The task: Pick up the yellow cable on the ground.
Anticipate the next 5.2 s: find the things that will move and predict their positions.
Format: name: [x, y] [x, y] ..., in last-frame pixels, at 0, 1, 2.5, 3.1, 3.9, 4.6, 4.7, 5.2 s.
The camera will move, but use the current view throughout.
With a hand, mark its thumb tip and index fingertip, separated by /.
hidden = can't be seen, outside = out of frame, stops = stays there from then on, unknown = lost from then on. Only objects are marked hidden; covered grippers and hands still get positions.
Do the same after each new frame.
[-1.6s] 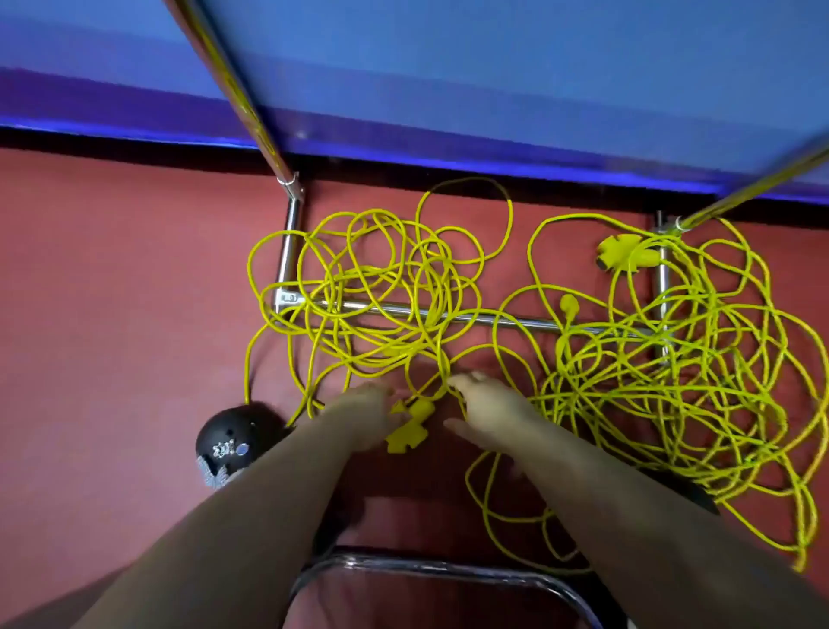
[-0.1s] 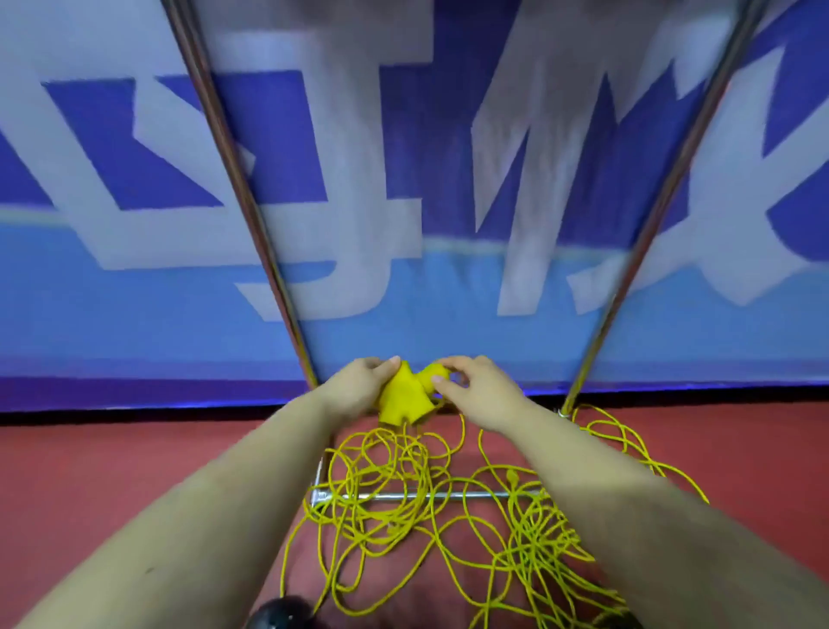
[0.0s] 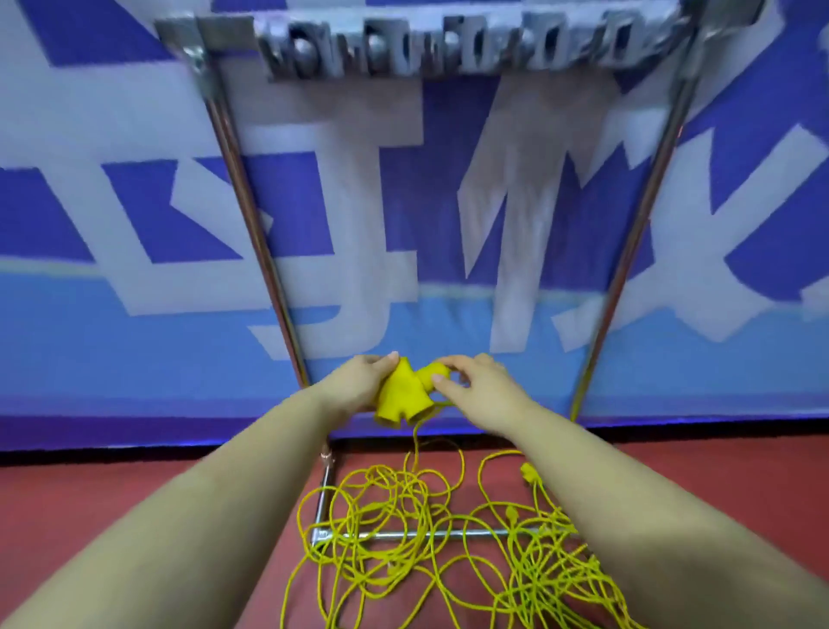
yellow extension cable: [392, 506] [399, 512] [442, 508] [447, 511] [453, 510] [444, 508] stops
left hand: [398, 358]/[401, 383] [391, 358]/[397, 392] [460, 478]/[460, 466] [462, 465]/[466, 458] [461, 464]/[460, 458] [434, 454]/[448, 469] [434, 457]/[448, 467] [427, 451]/[440, 460]
right hand: [433, 378]/[436, 361] [478, 390]/[478, 393] [482, 439]/[478, 431] [478, 439]/[478, 467] [476, 458]/[478, 455] [476, 455]/[478, 450] [482, 448]/[482, 444] [472, 463]/[478, 431]

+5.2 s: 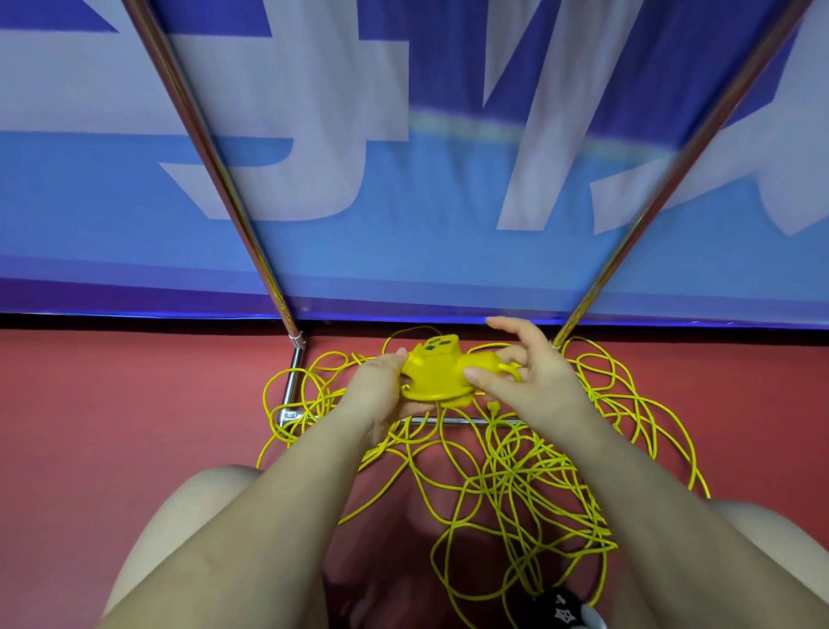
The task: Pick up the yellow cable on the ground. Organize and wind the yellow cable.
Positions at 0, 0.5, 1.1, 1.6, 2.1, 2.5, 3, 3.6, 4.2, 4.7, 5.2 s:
yellow extension cable: [417, 415] [417, 406] [458, 397] [391, 412] [351, 440] [338, 429] [366, 433] [369, 451] [372, 455] [404, 426] [413, 440]
left hand: [406, 349]/[421, 360] [393, 359]/[414, 372] [476, 440]/[481, 343] [410, 363]/[377, 318] [381, 398]/[359, 343] [311, 405]/[267, 393] [388, 405]/[374, 418] [411, 413]/[398, 424] [417, 402]/[419, 400] [388, 367]/[420, 390] [430, 410]/[441, 406]
right hand: [464, 372]/[478, 331] [545, 319]/[532, 324] [471, 365]/[476, 368] [472, 396]/[479, 397] [405, 372]/[422, 312] [434, 393]/[439, 406] [443, 355]/[434, 357] [412, 398]/[414, 403] [455, 381]/[426, 397] [401, 423]/[393, 442] [449, 368]/[421, 389]

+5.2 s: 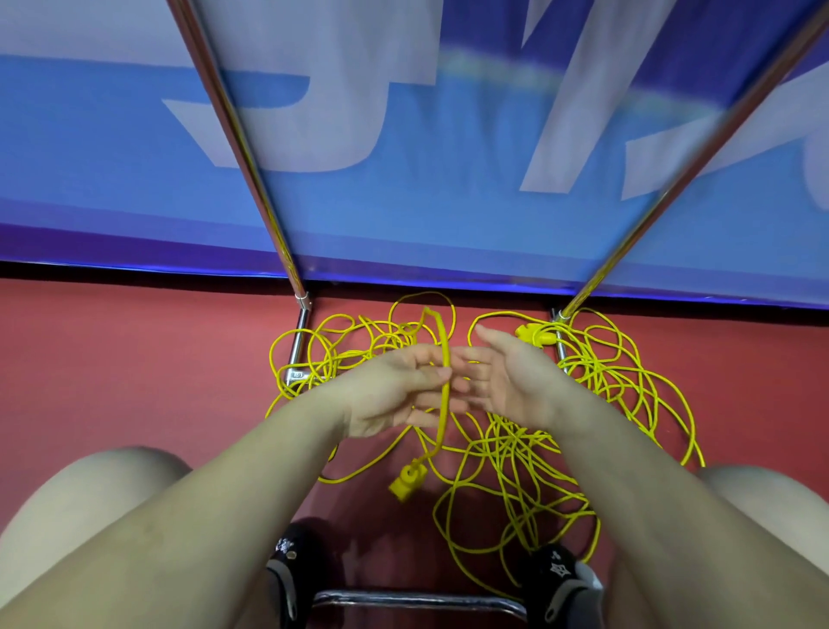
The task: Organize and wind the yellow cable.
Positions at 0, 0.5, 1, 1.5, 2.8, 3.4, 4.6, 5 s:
yellow extension cable: [434, 402] [418, 410] [428, 409] [412, 401] [406, 390] stops
left hand: [451, 373]/[463, 369] [409, 330]/[432, 343] [446, 355]/[459, 337] [410, 318]/[433, 332] [419, 359]/[404, 369] [438, 345]/[433, 357] [422, 361]/[408, 368] [427, 344]/[430, 345]
right hand: [470, 332]/[441, 352] [444, 358]/[438, 345] [475, 311]/[454, 326] [448, 356]/[433, 327] [499, 303]/[503, 336] [445, 352]/[446, 345] [486, 313]/[487, 313] [521, 321]/[520, 298]

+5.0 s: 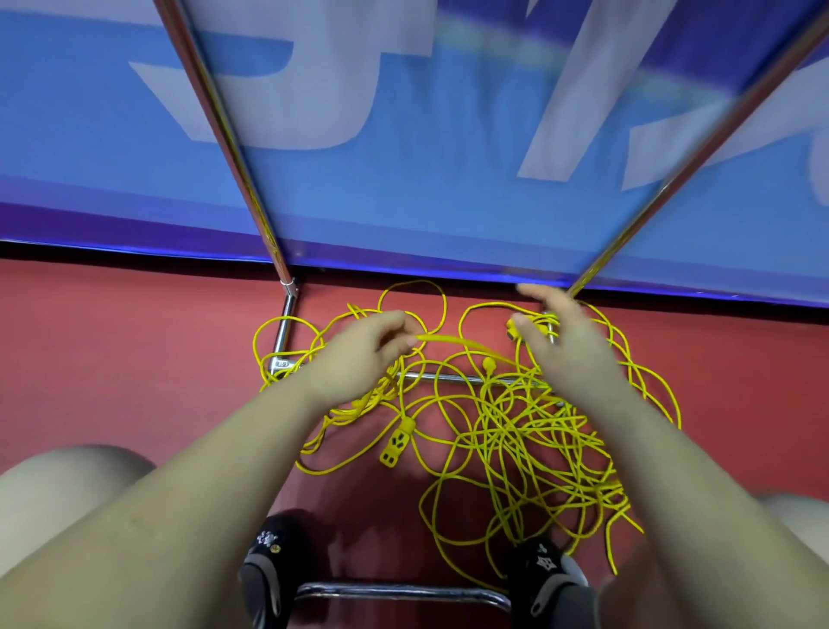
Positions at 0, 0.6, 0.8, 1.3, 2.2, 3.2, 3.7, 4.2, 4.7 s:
yellow extension cable: [392, 386] [396, 385] [399, 383] [406, 392] [405, 390] [396, 388] [405, 395] [397, 389] [408, 393]
left hand: [416, 338]/[420, 339] [403, 352]/[394, 359] [410, 329]/[411, 337] [432, 354]/[423, 356] [429, 343]/[411, 353] [400, 347]/[382, 363] [438, 333]/[437, 340] [384, 345]/[379, 349] [428, 325]/[428, 342]
right hand: [516, 316]/[516, 291] [541, 288]/[538, 285] [539, 309]/[538, 289] [450, 354]/[448, 342] [468, 331]/[468, 327] [519, 287]/[516, 284] [456, 346]/[452, 335] [542, 286]/[540, 284] [455, 343]/[448, 326]

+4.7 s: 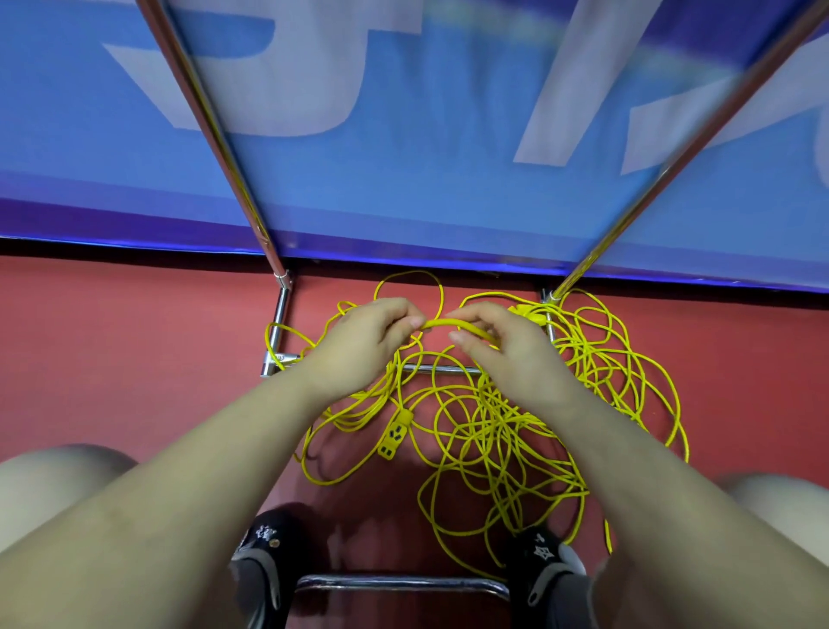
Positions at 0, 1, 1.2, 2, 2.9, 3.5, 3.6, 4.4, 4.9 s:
yellow extension cable: [402, 386] [401, 382] [401, 386] [409, 391] [416, 396] [408, 397] [408, 396] [411, 391] [417, 394]
left hand: [421, 317]/[421, 335] [423, 302]/[425, 320] [434, 310]/[438, 324] [439, 307]/[447, 327] [434, 328]/[426, 348] [385, 348]/[371, 359] [392, 338]/[377, 354] [403, 338]/[380, 360] [437, 310]/[425, 331]
right hand: [450, 335]/[442, 317] [486, 286]/[543, 221] [451, 318]/[445, 306] [458, 329]/[453, 303] [448, 343]/[448, 333] [559, 264]/[557, 256] [563, 273]/[562, 263] [494, 274]/[488, 274] [439, 331]/[431, 317]

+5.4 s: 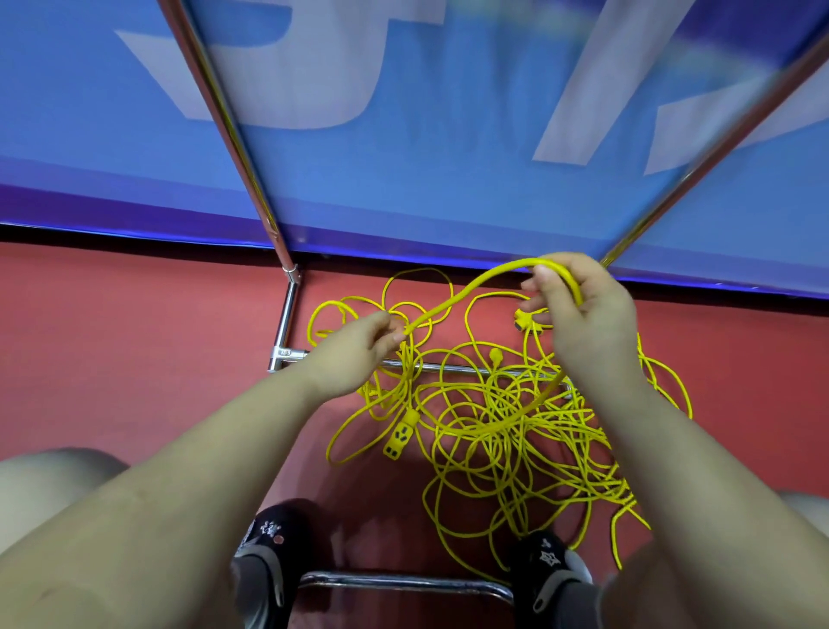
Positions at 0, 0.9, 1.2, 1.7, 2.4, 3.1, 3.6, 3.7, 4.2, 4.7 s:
yellow extension cable: [427, 396] [434, 404] [439, 402] [441, 405] [445, 408] [446, 410] stops
left hand: [404, 333]/[400, 340] [432, 339]/[403, 355] [410, 331]/[396, 340] [437, 322]/[428, 344] [448, 318]/[441, 350] [449, 320]/[444, 339] [426, 328]/[403, 347] [442, 328]/[425, 349] [420, 325]/[403, 346] [442, 317]/[430, 341]
right hand: [540, 266]/[529, 264] [485, 292]/[478, 294] [588, 245]/[578, 245] [463, 329]/[461, 324] [452, 347]/[448, 336] [453, 340]/[445, 324] [524, 284]/[529, 262] [484, 306]/[481, 283] [522, 281]/[519, 284] [522, 279]/[565, 232]

